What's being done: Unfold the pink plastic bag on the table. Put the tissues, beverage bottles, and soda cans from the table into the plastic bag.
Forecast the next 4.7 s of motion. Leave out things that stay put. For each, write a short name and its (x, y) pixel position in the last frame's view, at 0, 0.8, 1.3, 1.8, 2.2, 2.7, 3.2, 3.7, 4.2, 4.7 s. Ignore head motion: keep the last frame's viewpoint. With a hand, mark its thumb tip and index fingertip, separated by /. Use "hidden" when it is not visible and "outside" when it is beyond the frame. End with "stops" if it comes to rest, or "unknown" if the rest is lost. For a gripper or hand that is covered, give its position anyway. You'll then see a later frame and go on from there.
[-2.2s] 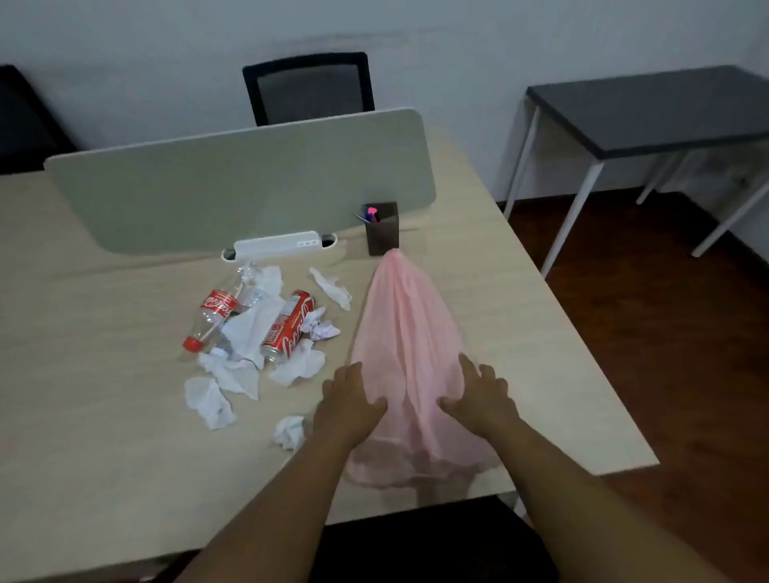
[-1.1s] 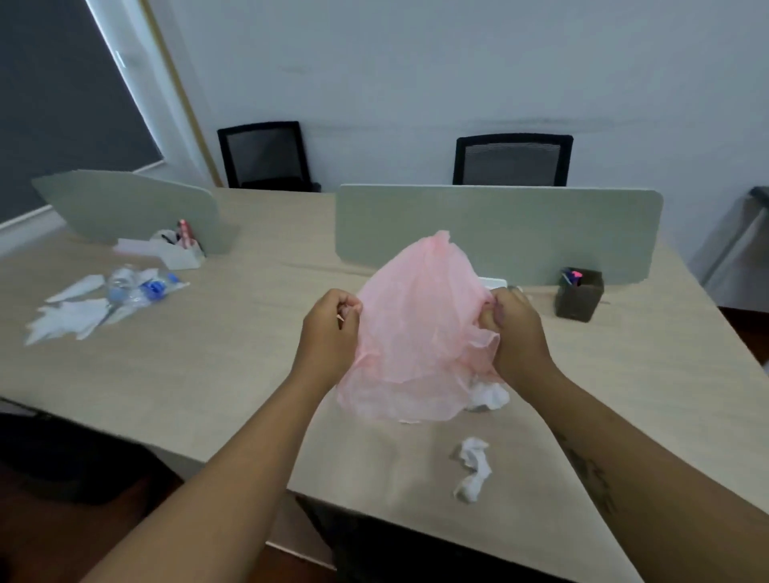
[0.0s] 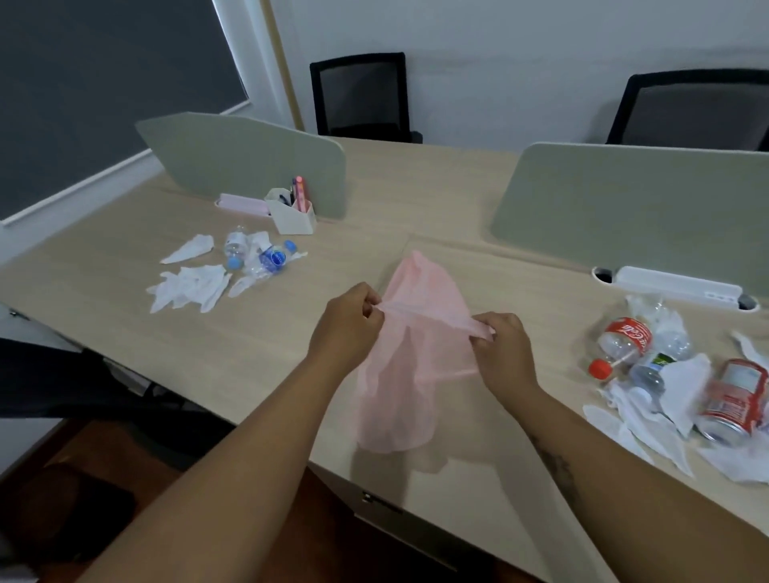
pink plastic bag: (415, 349) (350, 317) (364, 292) (402, 332) (437, 319) (456, 318) (451, 310) (439, 292) (467, 300) (476, 315)
red soda can: (733, 400) (733, 400) (733, 400) (733, 400) (733, 400) (733, 400) (733, 400) (733, 400) (744, 385) (674, 342)
twisted white tissue: outside outside outside outside (751, 529) hidden hidden hidden hidden hidden
bunch of white tissues: (637, 427) (637, 427) (637, 427) (637, 427) (637, 427) (619, 423) (483, 355) stops
flat white tissue: (685, 387) (685, 387) (685, 387) (685, 387) (685, 387) (685, 387) (685, 387) (685, 387) (685, 387) (620, 361)
left hand: (373, 312)/(379, 311) (330, 217)/(325, 224) (325, 217)/(324, 227) (405, 299)/(401, 311) (481, 328)/(478, 341) (490, 326)/(488, 341) (458, 282)/(452, 297) (480, 305)/(474, 317) (499, 321)/(499, 334) (490, 282)/(489, 298)
right hand: (474, 338)/(467, 323) (429, 276)/(432, 268) (458, 303)/(469, 292) (541, 433)/(619, 436) (660, 487)/(741, 505) (629, 450)/(637, 452) (439, 343)/(471, 311) (594, 380)/(663, 371) (670, 404)/(703, 395) (609, 370)/(639, 343)

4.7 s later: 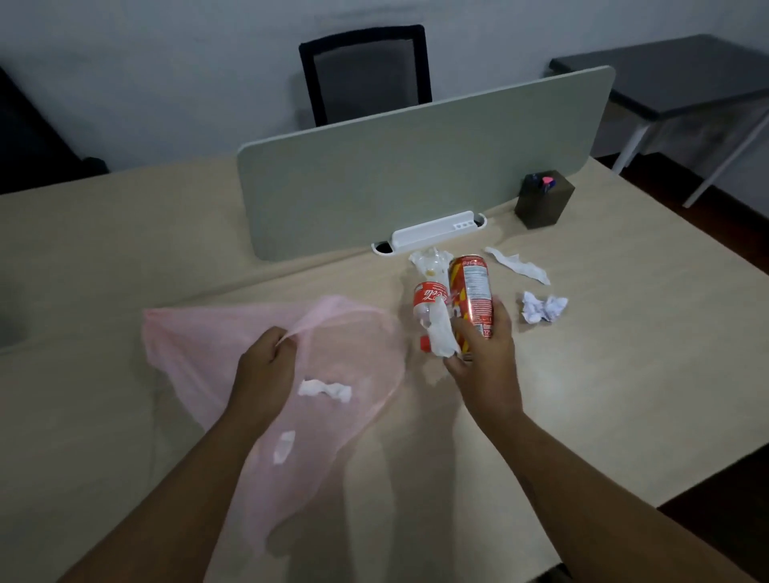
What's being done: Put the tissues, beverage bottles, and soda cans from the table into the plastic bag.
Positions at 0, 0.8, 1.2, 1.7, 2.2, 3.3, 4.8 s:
pink plastic bag: (294, 385) (228, 424) (240, 384) (289, 365) (276, 377) (225, 421) (251, 390)
Coca-Cola plastic bottle: (429, 298) (429, 298) (429, 298) (429, 298) (429, 298) (429, 298) (332, 326)
green-label water bottle: (465, 312) (465, 312) (465, 312) (465, 312) (442, 305) (302, 367) (302, 367)
red soda can: (471, 298) (268, 429) hidden hidden hidden (242, 437) (242, 437)
flat white tissue: (441, 329) (253, 469) (279, 474) stops
crumpled paper ball: (543, 308) (543, 308) (543, 308) (525, 322) (469, 307) (281, 424) (281, 424)
left hand: (288, 336)/(297, 354) (215, 386)/(215, 419) (317, 347)/(316, 367) (342, 339)/(346, 357) (329, 350)/(337, 366) (182, 370)/(190, 396) (220, 298)/(220, 324)
right hand: (442, 351)/(449, 314) (244, 481)/(280, 382) (413, 380)/(430, 343) (524, 324)/(527, 318) (435, 322)/(459, 290) (243, 434)/(277, 357) (332, 372)/(335, 312)

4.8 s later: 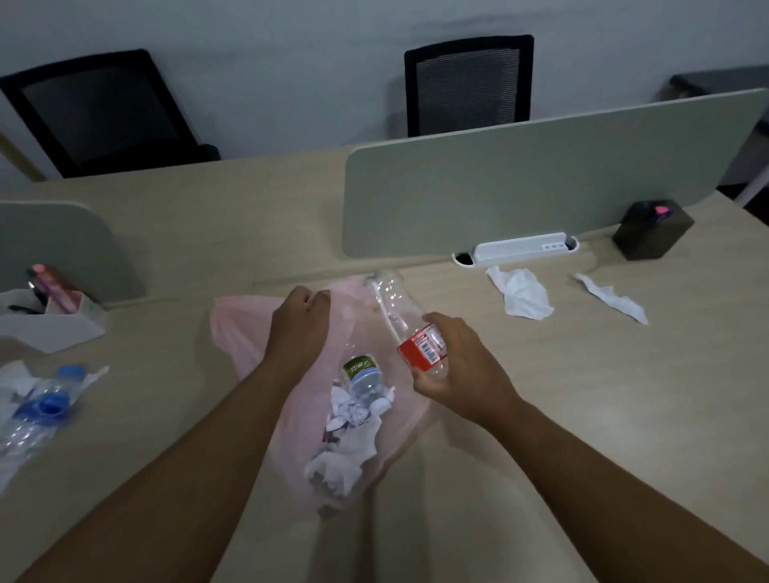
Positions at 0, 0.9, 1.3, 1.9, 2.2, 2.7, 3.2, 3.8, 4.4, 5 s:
pink plastic bag: (336, 379) (313, 374) (314, 339) (371, 300) (358, 321) (334, 364) (316, 377) (359, 268) (473, 232) (525, 332)
Coca-Cola plastic bottle: (412, 331) (368, 415) (368, 415) (368, 415) (368, 415) (368, 415) (368, 415) hidden hidden hidden
wide white tissue: (521, 292) (521, 292) (514, 288) (585, 298) (504, 298) hidden hidden hidden hidden hidden
long narrow white tissue: (613, 298) (613, 298) (613, 298) (601, 293) (521, 297) hidden hidden hidden hidden hidden
left hand: (321, 288)/(317, 312) (334, 299)/(326, 328) (399, 294)/(391, 320) (475, 274)/(464, 298) (426, 253)/(423, 278) (293, 270)/(311, 288) (241, 299)/(259, 324) (200, 152)/(214, 187) (347, 132)/(346, 177) (574, 296)/(545, 297)
right hand: (413, 377)/(424, 318) (377, 363)/(386, 351) (514, 307)/(527, 276) (611, 317)/(609, 309) (523, 315)/(521, 311) (328, 370)/(326, 354) (417, 366)/(432, 353) (490, 194)/(487, 212) (605, 154)/(597, 180) (768, 440)/outside

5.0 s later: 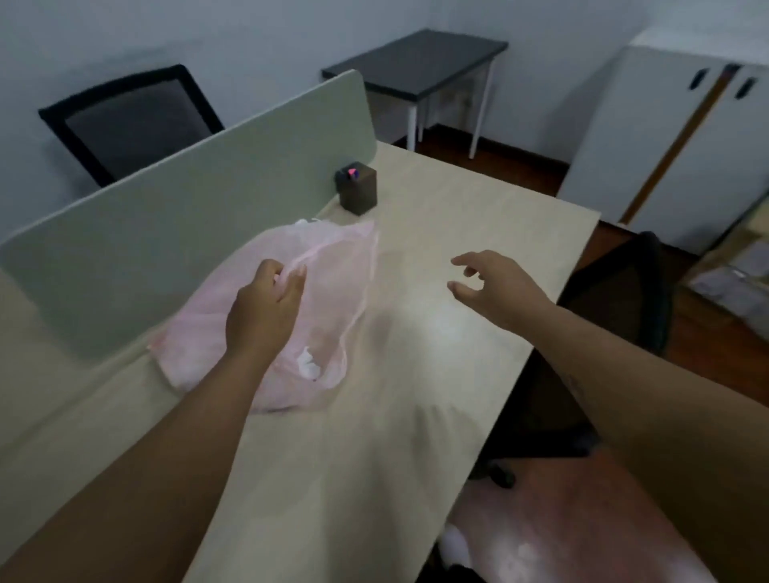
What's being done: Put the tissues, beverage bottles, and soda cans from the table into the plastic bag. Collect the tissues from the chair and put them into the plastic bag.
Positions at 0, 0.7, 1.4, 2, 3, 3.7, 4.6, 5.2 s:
pink plastic bag: (288, 315) (289, 334) (302, 343) (407, 310) (438, 305) (434, 302) (432, 305) (426, 305)
black mesh office chair: (601, 337) (608, 376) (646, 404) (627, 403) stops
large crumpled white tissue: hidden hidden (506, 410) (506, 410) (506, 410) (506, 432) (507, 446) (511, 438)
small crumpled white tissue: hidden hidden (587, 451) (583, 429) (542, 411) hidden hidden hidden
left hand: (301, 267)/(287, 280) (375, 368)/(358, 353) (377, 388)/(354, 364) (515, 352)/(480, 317) stops
right hand: (450, 285)/(453, 264) (605, 443)/(625, 462) (697, 459)/(705, 455) (573, 449)/(569, 422) (523, 425)/(530, 418) (510, 435)/(514, 423) (502, 479)/(501, 442) (537, 469)/(531, 434)

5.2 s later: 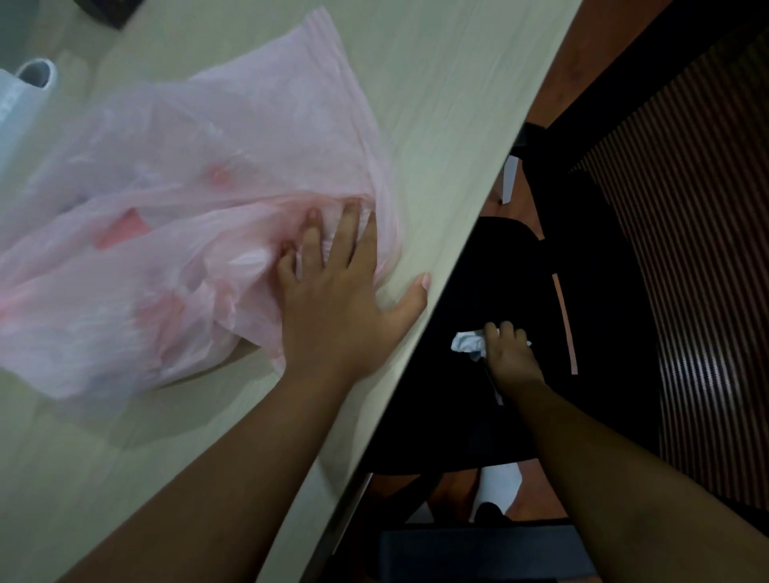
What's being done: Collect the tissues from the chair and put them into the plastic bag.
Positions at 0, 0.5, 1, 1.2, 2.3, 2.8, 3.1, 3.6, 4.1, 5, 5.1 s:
pink plastic bag: (198, 228) (175, 232) outside outside outside outside outside outside outside outside outside
black mesh office chair: (601, 331) (601, 331) (601, 331) (601, 331) (601, 331) (601, 331) (601, 331) (698, 374) (657, 412) (571, 582) (571, 582)
large crumpled white tissue: (471, 345) (529, 321) (407, 200) (314, 199) (140, 305) (184, 272) stops
left hand: (418, 278)/(360, 212) (412, 276)/(370, 217) (134, 271)/(178, 276) outside unknown
right hand: (499, 389)/(493, 342) (564, 352)/(566, 330) (446, 245)/(457, 204) (345, 245)/(338, 211) outside (191, 310)/(198, 303) outside outside outside (130, 524)/(2, 343) (83, 467)/(21, 306)

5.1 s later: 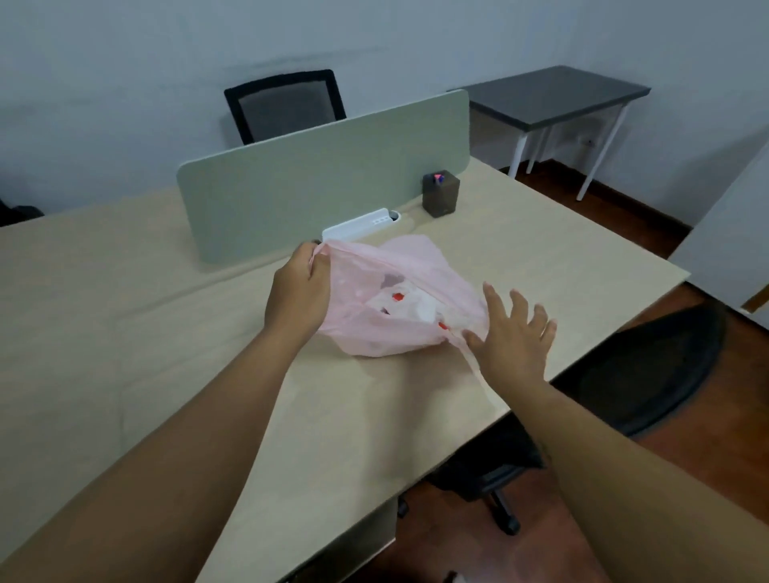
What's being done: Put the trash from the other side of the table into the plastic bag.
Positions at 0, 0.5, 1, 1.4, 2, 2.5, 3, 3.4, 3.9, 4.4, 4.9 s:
pink plastic bag: (394, 298) (277, 326) (138, 366) (73, 384) (80, 389) (127, 368) (145, 373) (131, 377) (82, 395) outside outside
blue-label water bottle: hidden outside outside outside (58, 365) (177, 366) (175, 392) stops
left hand: (318, 250)/(322, 274) (92, 313)/(101, 321) outside outside outside (91, 389)/(88, 368) (116, 454)/(114, 457) (65, 448)/(55, 436) (18, 471)/(6, 485) outside outside
right hand: (465, 335)/(490, 293) (287, 315)/(281, 306) (45, 455)/(34, 441) (6, 400)/(30, 393) (73, 341)/(107, 344) (137, 335)/(158, 332) (98, 359)/(137, 352) (81, 386)/(104, 374) (54, 373)/(92, 372) outside outside

